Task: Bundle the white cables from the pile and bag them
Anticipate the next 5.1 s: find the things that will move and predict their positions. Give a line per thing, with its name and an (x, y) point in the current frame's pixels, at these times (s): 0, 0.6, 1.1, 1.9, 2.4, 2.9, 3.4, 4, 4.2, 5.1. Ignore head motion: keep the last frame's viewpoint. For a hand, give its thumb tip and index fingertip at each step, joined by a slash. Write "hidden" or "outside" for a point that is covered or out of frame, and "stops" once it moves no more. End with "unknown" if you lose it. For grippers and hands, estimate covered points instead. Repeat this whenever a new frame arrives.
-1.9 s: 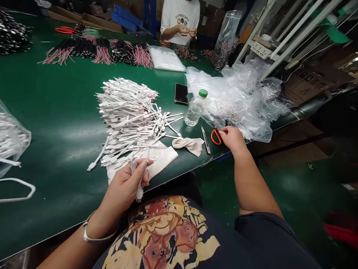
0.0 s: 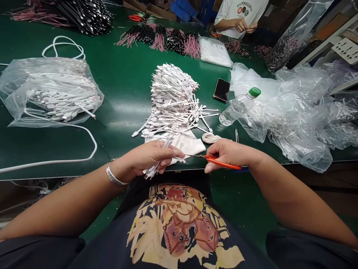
red-handled scissors: (215, 161) (215, 161) (215, 161) (219, 164) (250, 144) stops
bundle of white cables: (158, 160) (161, 159) (161, 159) (159, 160) (159, 158) (167, 136) (162, 145) (174, 148) (175, 145) (178, 137)
left hand: (182, 153)/(186, 159) (184, 155)/(186, 161) (184, 155)/(186, 162) (184, 154)/(186, 160) (181, 146)/(186, 150) (176, 140)/(173, 123) (174, 143)/(178, 139) (184, 146)/(194, 147) (189, 134)/(199, 140) (176, 126)/(185, 122)
right hand: (207, 172)/(216, 166) (206, 174)/(217, 167) (206, 174)/(217, 165) (214, 176)/(223, 166) (250, 141)/(254, 143) (185, 156)/(183, 150) (174, 156)/(171, 144) (168, 168)/(163, 156) (165, 155)/(162, 158) (171, 141)/(165, 143)

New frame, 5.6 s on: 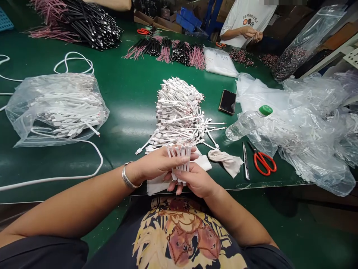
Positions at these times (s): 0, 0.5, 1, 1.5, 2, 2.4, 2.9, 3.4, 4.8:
bundle of white cables: (180, 162) (170, 151) (171, 153) (173, 155) (175, 158) (175, 156) stops
left hand: (188, 158)/(195, 152) (178, 139)/(183, 143) (179, 142)/(184, 141) (178, 144)/(184, 142) (180, 146)/(188, 143) (180, 145)/(188, 141) (179, 144)/(188, 141) (179, 143)/(187, 139) (178, 141)/(187, 140)
right hand: (174, 169)/(168, 175) (180, 169)/(176, 166) (187, 165)/(185, 167) (187, 164)/(186, 168) (181, 167)/(181, 168) (188, 161)/(184, 164) (189, 158)/(185, 164) (176, 176)/(177, 164) (188, 163)/(182, 174)

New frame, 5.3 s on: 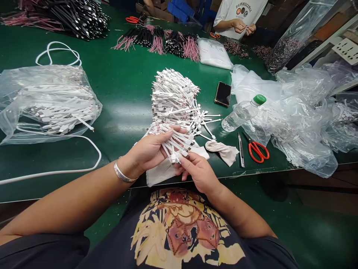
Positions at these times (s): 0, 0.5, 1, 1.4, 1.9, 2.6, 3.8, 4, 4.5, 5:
bundle of white cables: (175, 144) (175, 144) (174, 143) (175, 144) (175, 144) (174, 146) (184, 187) (180, 183) (178, 186) (175, 181)
left hand: (173, 132)/(184, 131) (174, 133)/(183, 129) (173, 131)/(181, 126) (175, 133)/(184, 128) (175, 133)/(184, 126) (175, 133)/(184, 129) (181, 183)/(196, 176) (182, 198)/(197, 184) (182, 225)/(199, 177) (166, 205)/(175, 197)
right hand: (182, 156)/(178, 161) (189, 151)/(181, 158) (177, 158)/(177, 152) (178, 156)/(175, 156) (183, 153)/(178, 155) (170, 163)/(169, 166) (195, 191)/(176, 196) (183, 199)/(171, 193) (184, 186)/(167, 192) (175, 190)/(162, 194)

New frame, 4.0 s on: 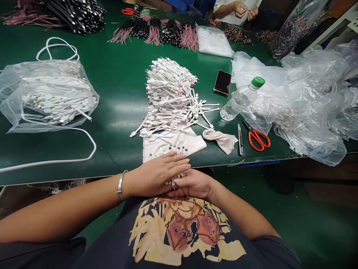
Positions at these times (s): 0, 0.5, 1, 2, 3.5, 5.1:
left hand: (176, 183)/(191, 170) (174, 206)/(191, 161) (159, 188)/(167, 179) (162, 177)/(167, 167) (172, 184)/(178, 162) (165, 180)/(169, 148)
right hand: (176, 182)/(165, 179) (178, 172)/(163, 178) (169, 176)/(157, 180) (165, 175)/(161, 188) (169, 171)/(164, 190) (170, 177)/(161, 182)

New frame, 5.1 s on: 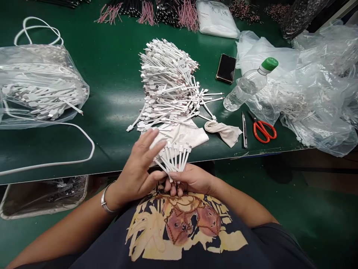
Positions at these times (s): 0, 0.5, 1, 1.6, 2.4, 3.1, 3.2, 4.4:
bundle of white cables: (175, 161) (175, 161) (177, 164) (172, 160) (163, 156) (139, 145) (150, 143) hidden
left hand: (165, 177)/(168, 142) (142, 167)/(135, 134) (166, 168)/(176, 153) (165, 157)/(173, 156) (154, 150)/(162, 152) (146, 160)/(134, 116) (142, 161)/(129, 114) (74, 98)/(42, 96)
right hand: (170, 173)/(161, 178) (168, 176)/(159, 177) (167, 177)/(166, 185) (166, 175)/(163, 186) (153, 172)/(147, 173) (148, 162)/(158, 175) (148, 157)/(160, 171) (171, 152)/(173, 144)

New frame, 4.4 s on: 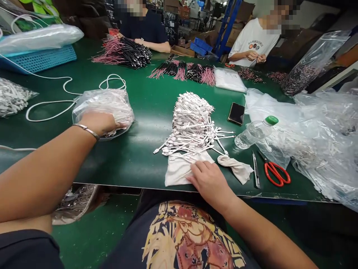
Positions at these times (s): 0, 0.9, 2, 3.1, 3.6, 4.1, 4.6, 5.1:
bundle of white cables: hidden (184, 149) (172, 141) (164, 142) (182, 171) (189, 188) (189, 182) (189, 173)
left hand: (130, 123)/(111, 120) (179, 153)/(184, 148) (180, 145)/(178, 142) (174, 146)/(172, 141) (183, 174)/(200, 166) (202, 185)/(208, 176) (191, 175)/(192, 182) (188, 168)/(191, 169)
right hand: (190, 176)/(192, 169) (189, 178)/(188, 167) (168, 154)/(175, 125) (170, 151)/(172, 130) (173, 181)/(171, 148) (177, 196)/(171, 201) (184, 188)/(173, 192) (180, 183)/(175, 175)

